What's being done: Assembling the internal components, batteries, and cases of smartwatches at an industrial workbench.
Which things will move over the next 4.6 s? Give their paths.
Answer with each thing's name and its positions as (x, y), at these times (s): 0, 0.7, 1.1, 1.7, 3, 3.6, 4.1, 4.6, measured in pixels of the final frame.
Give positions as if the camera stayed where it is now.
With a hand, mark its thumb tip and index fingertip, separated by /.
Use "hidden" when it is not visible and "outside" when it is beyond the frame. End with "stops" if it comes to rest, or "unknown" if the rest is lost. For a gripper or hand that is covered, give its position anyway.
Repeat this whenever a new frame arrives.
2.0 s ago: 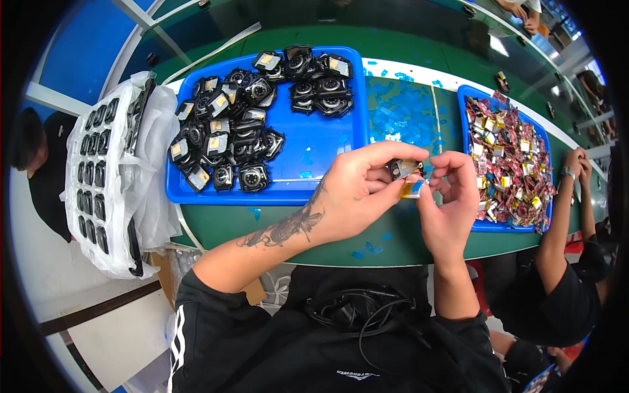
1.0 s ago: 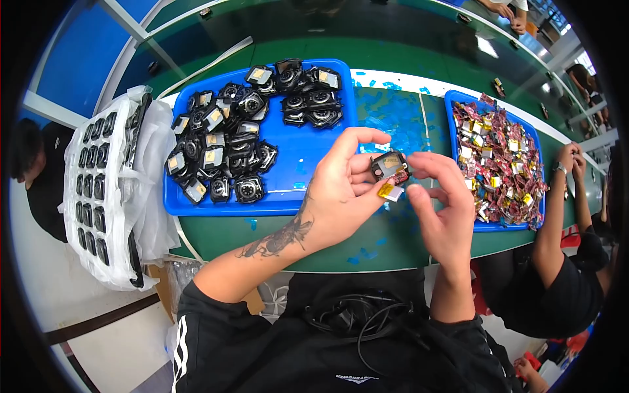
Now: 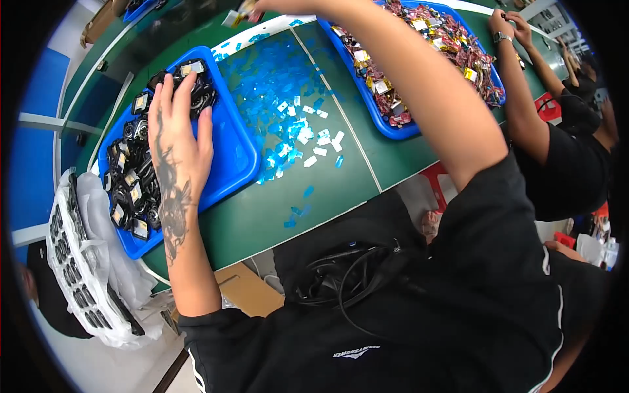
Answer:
black smartwatch case: (249, 8) outside stops
red circuit board with battery: (234, 18) outside stops
black smartwatch case: hidden (208, 111) (227, 115) (253, 107) (253, 124) (237, 136) (261, 119) (253, 130)
red circuit board with battery: hidden hidden hidden (320, 122) (284, 134) (267, 154) (288, 132) (272, 148)
red circuit board with battery: hidden hidden hidden (321, 150) (303, 178) stops
left hand: (200, 109)/(190, 72) (214, 120)/(198, 103) (203, 108)/(222, 90) (293, 148)/(291, 105) (275, 137)/(278, 133) (260, 152)/(264, 142) (282, 139)/(286, 129) (259, 135)/(263, 108)
right hand: (256, 12)/(266, 12) outside (376, 87)/(371, 74) (330, 87)/(320, 64) (287, 130)/(295, 123) (261, 134)/(267, 125) (299, 132)/(301, 123) (277, 128)/(271, 120)

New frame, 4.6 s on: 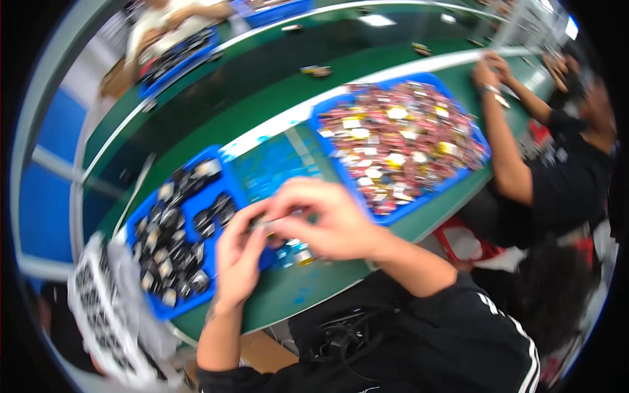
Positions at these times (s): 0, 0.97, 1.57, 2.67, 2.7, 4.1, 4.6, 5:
black smartwatch case: (261, 222) (213, 219) (227, 220) (234, 224) (234, 225) (262, 237) (252, 225) (249, 226)
red circuit board with battery: (277, 239) (223, 266) (229, 253) (234, 247) (232, 248) (257, 247) (252, 236) (246, 238)
left hand: (266, 227)/(268, 203) (248, 209)/(244, 186) (267, 216)/(265, 190) (269, 228)/(273, 210) (270, 229)/(275, 211) (301, 241)/(302, 229) (291, 232)/(295, 208) (288, 227)/(287, 201)
right hand: (279, 225)/(274, 219) (279, 220)/(275, 210) (276, 207)/(273, 202) (293, 222)/(280, 207) (293, 225)/(274, 218) (310, 232)/(309, 218) (303, 217)/(315, 198) (299, 216)/(312, 202)

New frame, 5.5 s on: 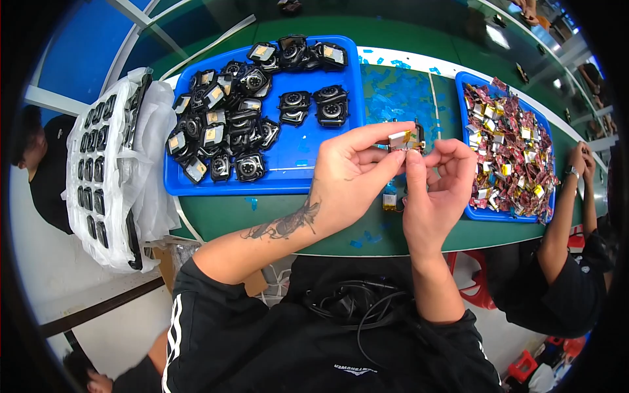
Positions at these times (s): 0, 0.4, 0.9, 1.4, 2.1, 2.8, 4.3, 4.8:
black smartwatch case: (409, 138) (409, 141) (421, 32) (493, 59) stops
red circuit board with battery: (405, 142) (403, 139) (410, 26) (490, 51) stops
red circuit board with battery: (392, 201) (392, 201) (392, 201) (392, 201) (406, 194) (420, 193) (417, 179) (404, 197)
black smartwatch case: (295, 101) (295, 101) (285, 95) (310, 81) (379, 140) (399, 161) (394, 147) (389, 170)
left hand: (400, 158)/(406, 122) (398, 155)/(386, 105) (308, 118)/(304, 92) (306, 66)/(324, 64) (390, 147)/(405, 122) (404, 196)/(411, 186) (404, 186)/(410, 166) (396, 156)/(393, 166)
right hand: (410, 155)/(435, 143) (407, 156)/(426, 128) (420, 39)/(431, 28) (420, 81)/(420, 65) (421, 195)/(423, 188) (433, 186)/(430, 188) (426, 176)/(421, 163) (410, 188)/(404, 183)

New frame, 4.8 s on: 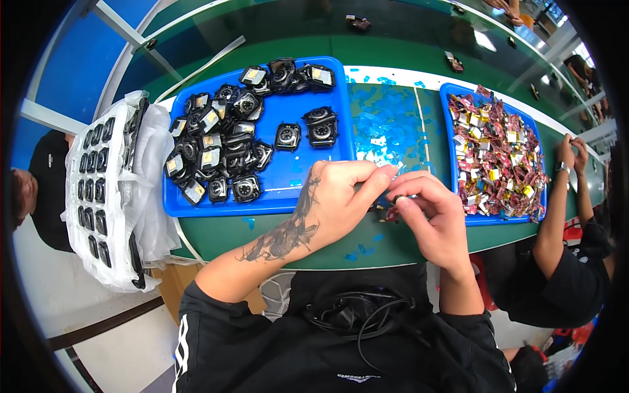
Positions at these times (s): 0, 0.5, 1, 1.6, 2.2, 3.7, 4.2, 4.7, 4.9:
red circuit board with battery: (393, 210) (385, 225) (409, 221) (391, 212) (397, 224) (403, 202) (409, 206) (409, 198) (406, 209)
black smartwatch case: (378, 185) hidden hidden (388, 186) (400, 172) (406, 168) (407, 172) (401, 168) (400, 177)
left hand: (385, 171)/(383, 181) (385, 175)/(394, 160) (387, 186)/(395, 178) (374, 183)/(380, 172) (393, 189)/(400, 155) (394, 189)/(407, 158) (396, 180)/(409, 148) (386, 195)/(412, 180) (390, 197)/(410, 182)
right hand: (400, 201)/(394, 196) (384, 215)/(378, 209) (419, 200)/(407, 199) (391, 209)/(389, 200) (407, 198)/(395, 190) (405, 182)/(409, 178) (421, 177)/(436, 174) (418, 198)/(419, 187) (418, 200)/(419, 189)

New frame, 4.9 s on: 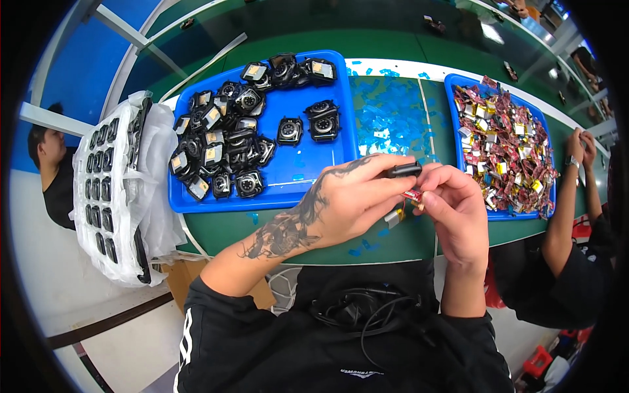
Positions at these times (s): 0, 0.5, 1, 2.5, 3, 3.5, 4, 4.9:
red circuit board with battery: (407, 203) (407, 195) (411, 197) (415, 41) stops
black smartwatch case: (403, 171) (405, 161) (407, 174) (424, 47) stops
black smartwatch case: (289, 131) (289, 131) (289, 131) (347, 133) (375, 136) (377, 152) (378, 151) (401, 163)
red circuit board with battery: hidden hidden hidden hidden (434, 156) (410, 188) (401, 187) (409, 185)
left hand: (392, 191)/(412, 176) (397, 192)/(415, 165) (397, 194)/(415, 159) (348, 123)/(351, 110) (396, 194)/(409, 154) (396, 197)/(399, 185) (396, 193)/(395, 183) (399, 184)/(408, 148)
right hand: (422, 195)/(423, 184) (413, 187)/(428, 170) (412, 184)/(433, 158) (482, 147)/(482, 135) (447, 165)/(449, 156) (421, 176)/(414, 177) (422, 172)/(423, 150) (405, 183)/(404, 177)

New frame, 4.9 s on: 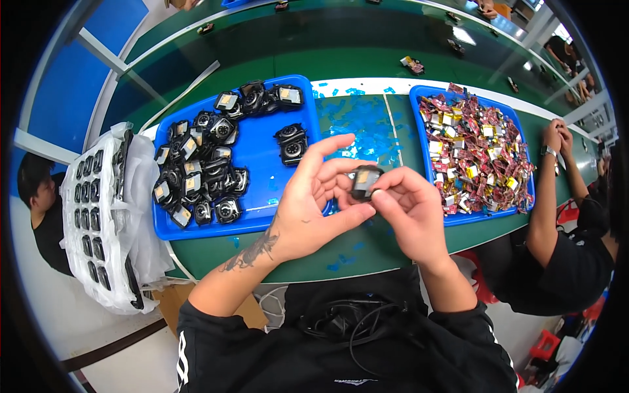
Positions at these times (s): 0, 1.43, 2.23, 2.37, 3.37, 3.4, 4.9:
black smartwatch case: (367, 181) (376, 171) (376, 170) (374, 183) (377, 179) (378, 179) (376, 66)
red circuit board with battery: (379, 199) (373, 198) (379, 191) (374, 205) (370, 202) (371, 202) (367, 62)
left hand: (367, 200)/(374, 165) (362, 193)/(372, 163) (350, 184)/(366, 157) (353, 198)/(378, 185) (364, 205)/(380, 176) (365, 205)/(381, 175) (294, 130)/(280, 101)
right hand: (375, 198)/(374, 192) (380, 186)/(380, 180) (386, 203)/(392, 186) (388, 204)/(390, 190) (387, 196)/(404, 178) (388, 195)/(405, 177) (408, 57)/(410, 52)

